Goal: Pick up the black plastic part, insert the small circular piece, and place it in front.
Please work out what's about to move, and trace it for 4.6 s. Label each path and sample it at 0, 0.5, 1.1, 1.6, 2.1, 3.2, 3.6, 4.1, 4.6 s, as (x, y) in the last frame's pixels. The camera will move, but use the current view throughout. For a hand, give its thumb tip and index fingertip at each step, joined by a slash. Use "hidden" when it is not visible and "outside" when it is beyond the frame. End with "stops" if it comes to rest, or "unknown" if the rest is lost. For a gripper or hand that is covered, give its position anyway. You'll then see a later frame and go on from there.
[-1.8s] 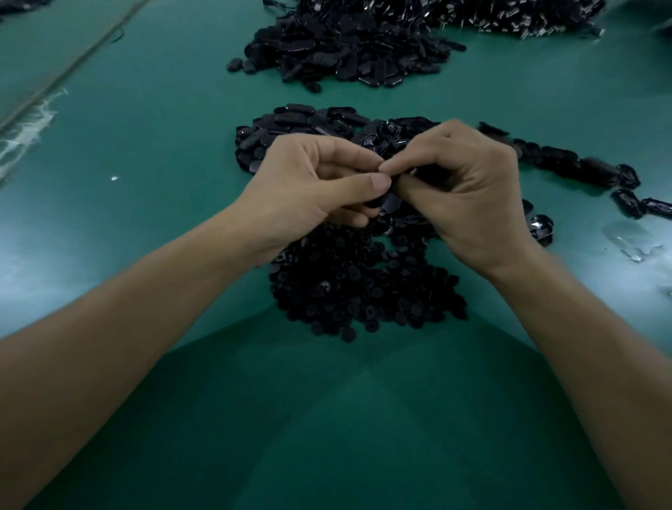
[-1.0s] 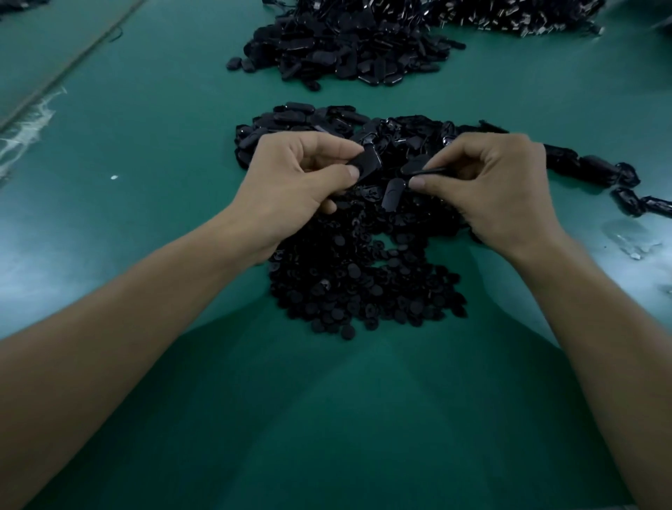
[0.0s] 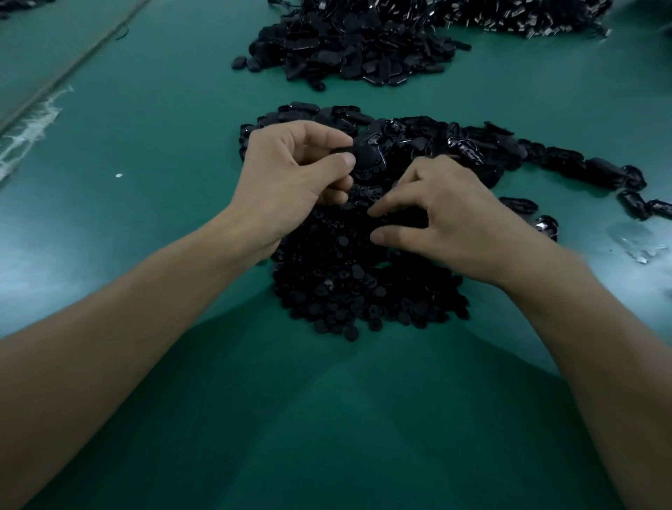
black oblong plastic part: (363, 159) (360, 165) (363, 170) (371, 171) (377, 172) (376, 173) (374, 171) (378, 174) (373, 166)
left hand: (350, 159)/(348, 151) (353, 171)/(352, 156) (356, 186)/(356, 162) (360, 177)/(364, 164) (371, 180)/(376, 161) (375, 185)/(382, 163) (376, 184)/(373, 161) (380, 184)/(382, 166) (369, 172)/(370, 155)
right hand: (369, 232)/(365, 210) (363, 239)/(359, 231) (396, 186)/(395, 182) (396, 170)/(387, 166) (394, 170)/(390, 163) (386, 176)/(385, 157) (384, 181)/(382, 168) (389, 181)/(390, 179) (389, 167)/(379, 156)

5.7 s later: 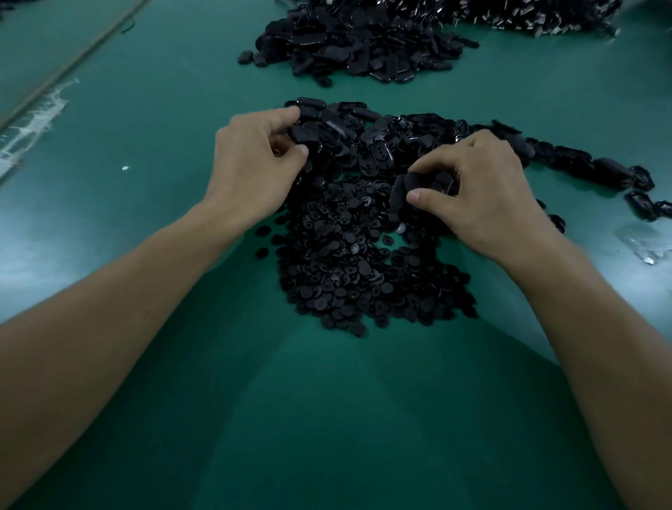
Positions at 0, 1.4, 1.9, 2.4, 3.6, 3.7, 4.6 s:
black oblong plastic part: (422, 184) (367, 146) (366, 157) (375, 162) (385, 177) (384, 176) (370, 176)
left hand: (302, 144)/(297, 105) (354, 152)/(356, 140) (354, 158)/(357, 142) (364, 170)/(368, 154) (382, 186)/(397, 165) (382, 185)/(396, 166) (370, 178)/(383, 159)
right hand: (407, 190)/(408, 166) (378, 206)/(378, 199) (372, 232)/(370, 230) (401, 168)/(388, 155) (399, 180)/(418, 165) (399, 178)/(419, 167) (396, 189)/(400, 180)

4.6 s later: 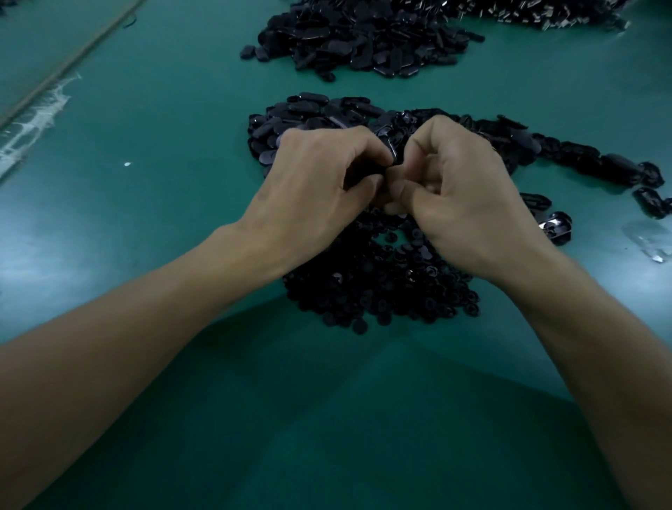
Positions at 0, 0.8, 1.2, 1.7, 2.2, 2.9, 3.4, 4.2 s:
black oblong plastic part: (373, 171) (385, 164) (380, 160) (389, 156) (388, 160) (383, 161) (391, 166) (385, 159)
left hand: (373, 174)/(386, 155) (384, 176)/(387, 158) (382, 174)/(384, 151) (383, 173)/(387, 149) (389, 178)/(394, 152) (384, 180)/(391, 153) (384, 175)/(397, 156) (382, 168)/(386, 150)
right hand: (399, 185)/(403, 176) (396, 169)/(397, 151) (396, 166)/(391, 153) (408, 155)/(409, 144) (403, 159)/(398, 151) (398, 162)/(391, 155) (392, 174)/(424, 170) (394, 167)/(401, 174)

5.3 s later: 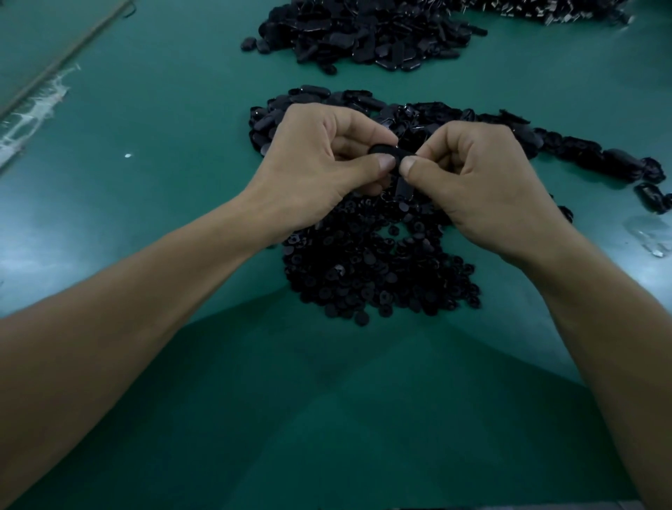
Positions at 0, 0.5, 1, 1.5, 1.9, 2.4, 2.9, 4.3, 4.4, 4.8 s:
black oblong plastic part: (390, 155) (387, 148) (312, 131) hidden hidden hidden hidden hidden hidden hidden
black oblong plastic part: hidden hidden hidden hidden hidden hidden (490, 196) (403, 158) (404, 159) (370, 156)
left hand: (388, 163)/(394, 148) (384, 160)/(385, 148) (305, 125)/(299, 107) (309, 114)/(307, 110) (369, 137)/(367, 132) (325, 119)/(319, 106) (340, 143)/(359, 125) (382, 162)/(388, 151) (391, 162)/(382, 159) (377, 143)/(380, 139)
right hand: (398, 157)/(414, 176) (414, 144)/(403, 159) (433, 222)/(431, 204) (457, 157)/(443, 157) (459, 155)/(453, 136) (491, 172)/(489, 155) (480, 212)/(492, 196) (417, 168)/(427, 139) (415, 164)/(429, 136) (401, 172)/(408, 161)

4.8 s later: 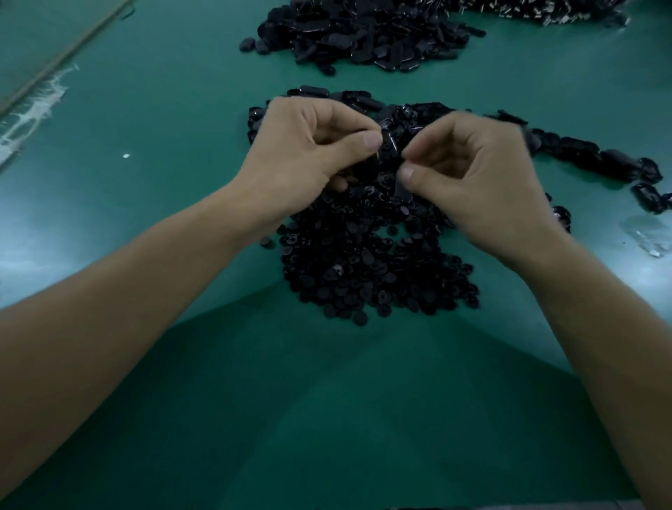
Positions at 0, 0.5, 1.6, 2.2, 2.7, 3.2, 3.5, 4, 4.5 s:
black oblong plastic part: (369, 156) (371, 147) (369, 152) (377, 154) (387, 151) (398, 149) (395, 161) (386, 159) (375, 158)
left hand: (376, 143)/(378, 139) (364, 137)/(354, 130) (357, 150)/(356, 141) (368, 159)/(366, 144) (376, 160)/(373, 145) (386, 161)/(388, 145) (391, 171)/(399, 149) (384, 173)/(399, 147) (380, 162)/(382, 147)
right hand: (400, 172)/(406, 161) (359, 234)/(361, 225) (384, 187)/(369, 184) (396, 175)/(387, 159) (404, 151)/(401, 142) (408, 153)/(426, 129) (403, 163)/(423, 139) (398, 160)/(425, 155) (395, 164)/(393, 160)

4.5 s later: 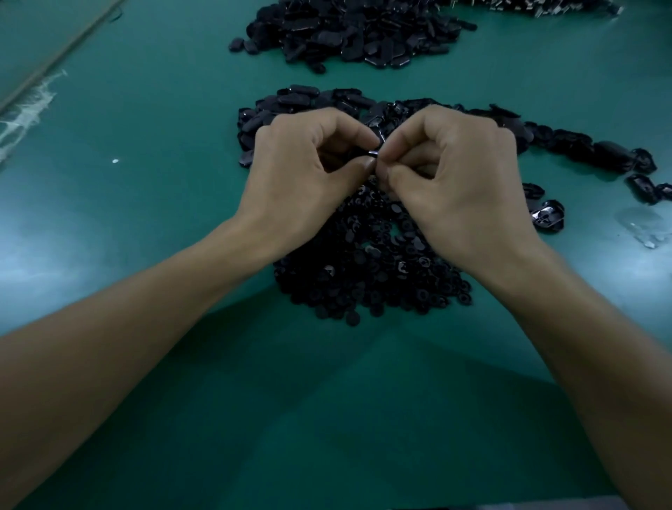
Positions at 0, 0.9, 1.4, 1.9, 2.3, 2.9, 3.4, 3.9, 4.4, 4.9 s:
black oblong plastic part: (363, 157) (375, 166) (374, 161) (366, 154) (372, 152) (376, 157) (363, 160) (371, 157) (380, 163) (379, 163)
left hand: (369, 160)/(371, 145) (376, 175)/(374, 154) (369, 169)/(369, 150) (369, 167)/(366, 145) (373, 168)/(372, 140) (373, 171)/(384, 142) (370, 166)/(376, 143) (376, 169)/(376, 137) (375, 169)/(375, 151) (374, 169)/(378, 153)
right hand: (383, 162)/(381, 158) (385, 173)/(384, 162) (385, 165)/(380, 146) (386, 155)/(376, 149) (385, 153)/(387, 146) (381, 162)/(398, 157) (385, 171)/(384, 161) (388, 162)/(380, 146) (385, 168)/(387, 161) (384, 168)/(389, 164)

